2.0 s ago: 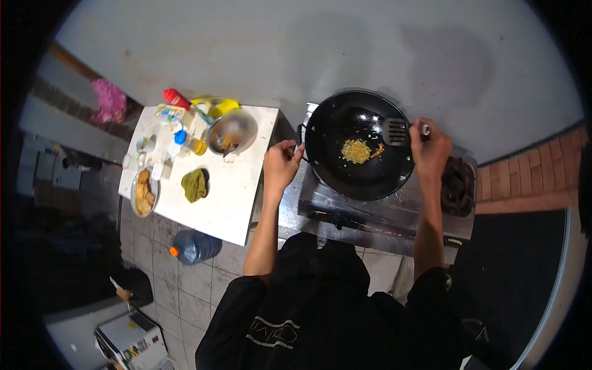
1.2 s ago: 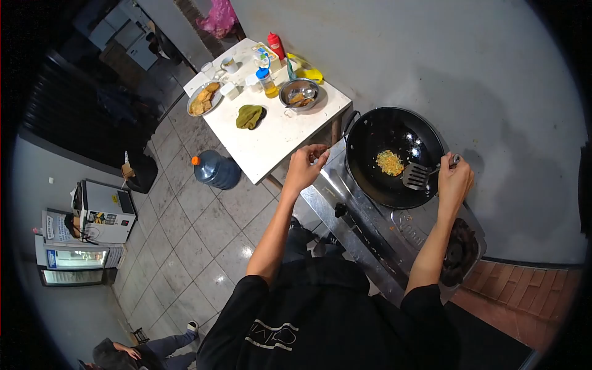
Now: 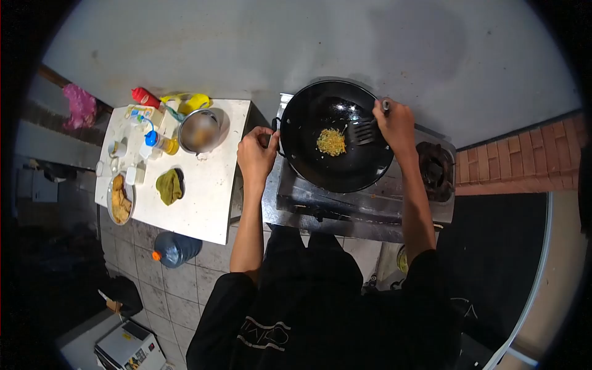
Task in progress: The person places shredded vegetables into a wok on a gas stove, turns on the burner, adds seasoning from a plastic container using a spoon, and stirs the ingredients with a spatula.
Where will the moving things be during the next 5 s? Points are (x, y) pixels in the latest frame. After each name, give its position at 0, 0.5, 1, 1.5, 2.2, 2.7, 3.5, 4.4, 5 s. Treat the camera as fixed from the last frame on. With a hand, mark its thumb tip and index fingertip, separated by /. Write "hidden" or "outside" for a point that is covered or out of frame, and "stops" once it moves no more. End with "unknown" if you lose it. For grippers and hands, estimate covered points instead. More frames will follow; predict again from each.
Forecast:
slotted spatula with gray handle: (371, 125) (378, 119) (368, 137) (355, 147) (334, 158) (324, 148) (326, 127) (355, 120) (366, 130)
right hand: (376, 104)/(383, 111) (383, 94)/(391, 103) (378, 111)/(384, 120) (370, 116)/(378, 128) (338, 163)/(342, 154) (325, 138)/(330, 134) (340, 100)/(350, 113) (384, 98)/(387, 111) (384, 117)/(387, 117)

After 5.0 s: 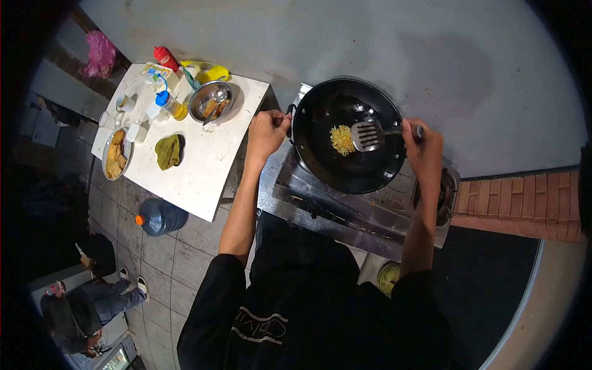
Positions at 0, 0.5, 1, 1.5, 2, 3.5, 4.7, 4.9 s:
slotted spatula with gray handle: (383, 133) (376, 167) (367, 161) (361, 152) (373, 134) (367, 141) (371, 140) (369, 146)
right hand: (404, 124)/(406, 125) (398, 191)/(397, 178) (381, 195)/(391, 197) (379, 181)/(385, 187) (386, 174)/(392, 175) (369, 161)/(373, 166) (371, 159)/(377, 164) (369, 166)/(374, 173)

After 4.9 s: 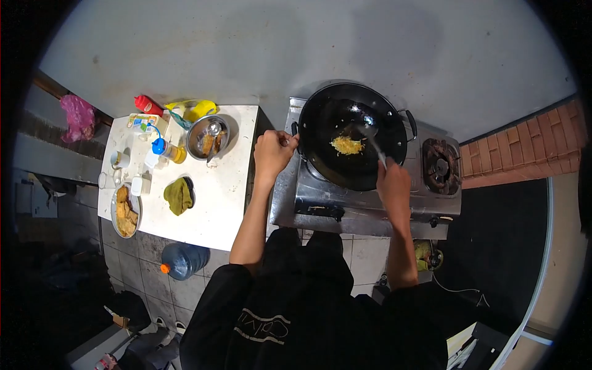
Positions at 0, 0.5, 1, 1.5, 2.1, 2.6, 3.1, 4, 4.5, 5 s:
slotted spatula with gray handle: (374, 142) (370, 128) (382, 132) (393, 134) (393, 134) (391, 141) (397, 156) (374, 147) (361, 142) (373, 143)
right hand: (379, 162)/(385, 165) (377, 142)/(381, 149) (396, 142)/(398, 139) (411, 141)/(412, 134) (410, 142)/(412, 132) (406, 151)/(408, 142) (411, 166)/(414, 161) (389, 161)/(393, 161) (379, 156)/(382, 147) (390, 156)/(392, 148)

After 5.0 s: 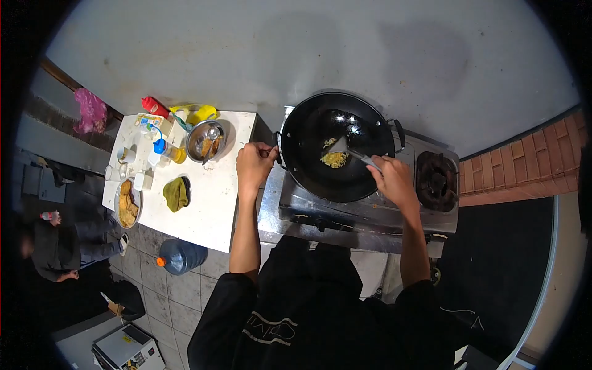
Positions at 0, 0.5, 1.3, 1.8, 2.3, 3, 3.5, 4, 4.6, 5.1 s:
slotted spatula with gray handle: (353, 154) (371, 151) (354, 161) (355, 164) (373, 175) (365, 170) (386, 172) (373, 154) (378, 147) (369, 148)
left hand: (277, 150)/(269, 153) (277, 147)/(270, 152) (278, 147)/(271, 151) (278, 147)/(269, 151) (278, 146)/(269, 150) (278, 146)/(269, 152) (260, 139)/(254, 143) (275, 144)/(268, 147) stops
right hand: (370, 167)/(374, 160) (385, 169)/(391, 162) (368, 176)/(375, 176) (366, 177)/(374, 179) (385, 194)/(392, 192) (375, 187)/(380, 183) (394, 191)/(402, 188) (388, 168)/(394, 162) (393, 160)/(397, 150) (386, 160)/(386, 148)

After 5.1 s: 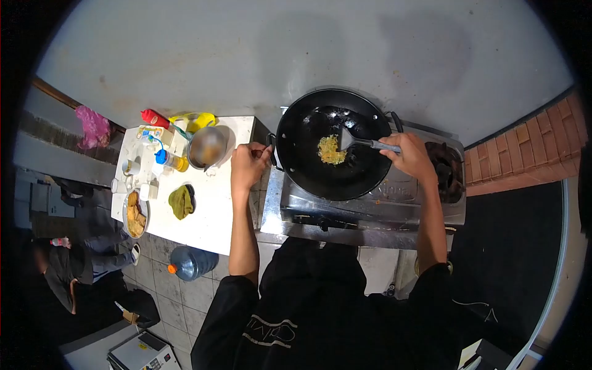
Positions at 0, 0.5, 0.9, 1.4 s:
slotted spatula with gray handle: (364, 142) (373, 132) (356, 136) (363, 164)
right hand: (383, 154)/(383, 142) (390, 148)/(392, 141) (369, 155)/(368, 146) (376, 185)/(375, 173)

